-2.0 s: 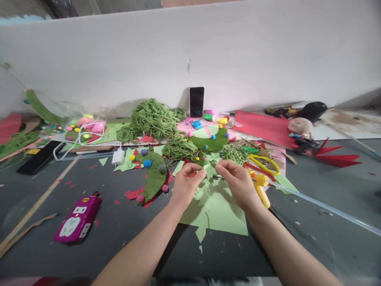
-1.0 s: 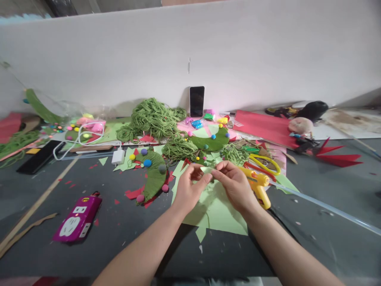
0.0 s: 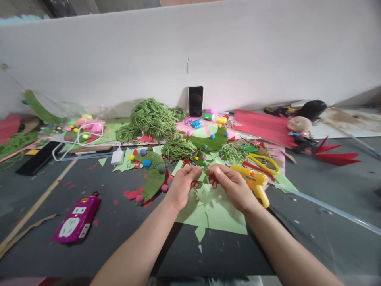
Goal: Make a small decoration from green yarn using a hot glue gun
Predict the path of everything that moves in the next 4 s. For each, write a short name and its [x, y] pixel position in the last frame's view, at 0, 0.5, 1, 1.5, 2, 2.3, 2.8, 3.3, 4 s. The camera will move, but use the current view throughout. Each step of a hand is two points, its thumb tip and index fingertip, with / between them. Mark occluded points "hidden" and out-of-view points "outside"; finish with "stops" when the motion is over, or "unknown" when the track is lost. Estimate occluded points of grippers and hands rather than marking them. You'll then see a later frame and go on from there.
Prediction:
small green paper piece wound with green yarn: [204, 172] [205, 172] [206, 175] [205, 178] [209, 192] [209, 188] [207, 184] [203, 178] [200, 174]
left hand: [202, 166]/[201, 176] [201, 166]/[198, 178] [205, 169]/[204, 177] [205, 171]/[205, 177] [212, 188]/[207, 189] [212, 183]/[207, 187] [211, 179]/[204, 185] [206, 172]/[196, 180] [199, 166]/[195, 176]
right hand: [214, 170]/[209, 177] [211, 172]/[210, 173] [211, 171]/[209, 174] [209, 176]/[210, 176] [210, 192]/[210, 191] [213, 182]/[208, 182] [212, 178]/[210, 177] [212, 179]/[205, 176] [207, 177]/[205, 174]

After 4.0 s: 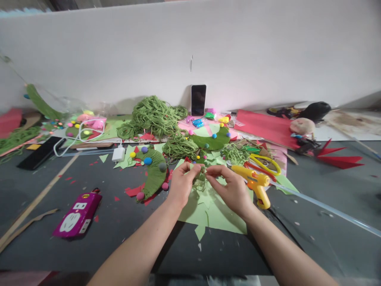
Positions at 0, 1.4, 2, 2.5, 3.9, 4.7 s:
small green paper piece wound with green yarn: [202, 173] [203, 176] [203, 178] [203, 177] [205, 185] [207, 174]
left hand: [201, 165]/[196, 174] [206, 172]/[206, 178] [206, 170]/[199, 171] [208, 173]/[199, 173] [213, 199]/[211, 174] [214, 184]/[205, 164]
right hand: [209, 176]/[207, 173] [208, 174]/[209, 179] [206, 176]/[208, 178] [211, 177]/[208, 178] [209, 186]/[213, 192] [215, 171]/[213, 174]

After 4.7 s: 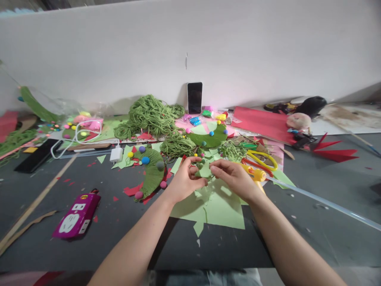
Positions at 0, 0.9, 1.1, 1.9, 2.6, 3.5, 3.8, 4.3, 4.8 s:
small green paper piece wound with green yarn: [204, 172] [207, 180] [207, 180] [208, 177] [205, 175] stops
left hand: [211, 181]/[202, 162] [209, 192]/[205, 173] [208, 190]/[204, 172] [210, 174]/[205, 174] [214, 179]/[210, 180] [209, 182]/[206, 182] [212, 185]/[208, 178] [212, 180]/[205, 180] [211, 175]/[204, 176]
right hand: [211, 168]/[209, 171] [211, 181]/[214, 187] [212, 179]/[212, 183] [211, 173]/[215, 182] [209, 172]/[216, 181] [210, 175]/[207, 174] [209, 175]/[207, 178] [208, 175]/[205, 177] [209, 176]/[204, 176]

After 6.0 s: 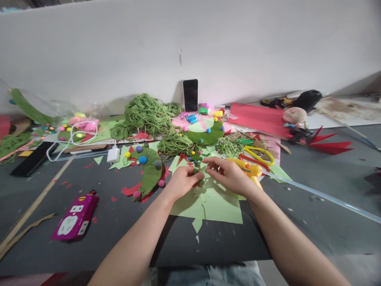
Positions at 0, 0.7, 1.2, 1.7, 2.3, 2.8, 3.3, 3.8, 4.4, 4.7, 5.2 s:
small green paper piece wound with green yarn: [199, 172] [195, 170] [196, 170] [202, 169] [156, 147] [143, 145] [106, 144] [165, 147] [201, 169] stops
left hand: [205, 174]/[202, 181] [196, 161]/[197, 164] [196, 161]/[196, 167] [205, 169]/[203, 175] [157, 148]/[159, 154] [145, 144]/[147, 146] [112, 144]/[114, 144] [169, 147]/[172, 158] [208, 174]/[207, 180] [209, 177]/[207, 182] [206, 175]/[202, 183]
right hand: [209, 169]/[202, 162] [197, 170]/[197, 174] [199, 168]/[200, 176] [207, 168]/[205, 171] [210, 164]/[209, 172] [223, 159]/[224, 157] [213, 160]/[212, 161] [211, 161]/[207, 162] [206, 175]/[200, 174] [208, 174]/[206, 177] [209, 169]/[203, 167]

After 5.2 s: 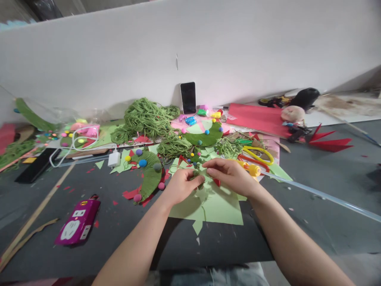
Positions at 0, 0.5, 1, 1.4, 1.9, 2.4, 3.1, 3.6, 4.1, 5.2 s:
left hand: [205, 177]/[202, 185] [205, 178]/[202, 185] [208, 178]/[204, 185] [210, 178]/[206, 180] [209, 176]/[208, 180] [209, 180]/[209, 175] [203, 171]/[202, 178] [202, 170]/[203, 174] [206, 173]/[205, 175] [199, 165]/[199, 170]
right hand: [207, 171]/[202, 169] [209, 172]/[206, 177] [208, 176]/[210, 178] [210, 173]/[213, 177] [210, 171]/[213, 176] [210, 173]/[213, 178] [206, 173]/[201, 176] [205, 169]/[202, 172] [207, 166]/[206, 172] [205, 173]/[199, 170]

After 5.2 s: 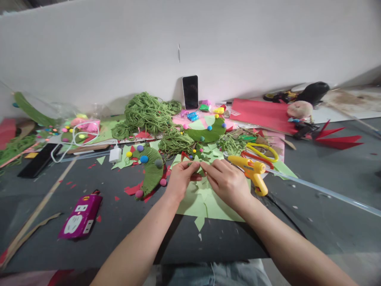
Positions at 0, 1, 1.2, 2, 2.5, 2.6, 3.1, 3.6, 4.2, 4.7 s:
left hand: [202, 162]/[201, 167] [193, 156]/[194, 159] [193, 155]/[194, 159] [199, 161]/[198, 164] [203, 168]/[201, 173] [202, 168]/[200, 174] [201, 164]/[200, 170] [206, 167]/[204, 170] [206, 174]/[204, 169] [209, 173]/[209, 175]
right hand: [208, 170]/[202, 166] [204, 174]/[197, 174] [206, 170]/[201, 169] [201, 169]/[208, 175] [200, 177]/[204, 178] [200, 178]/[203, 179] [205, 170]/[206, 172] [206, 168]/[203, 167] [209, 165]/[206, 165] [209, 165]/[206, 162]

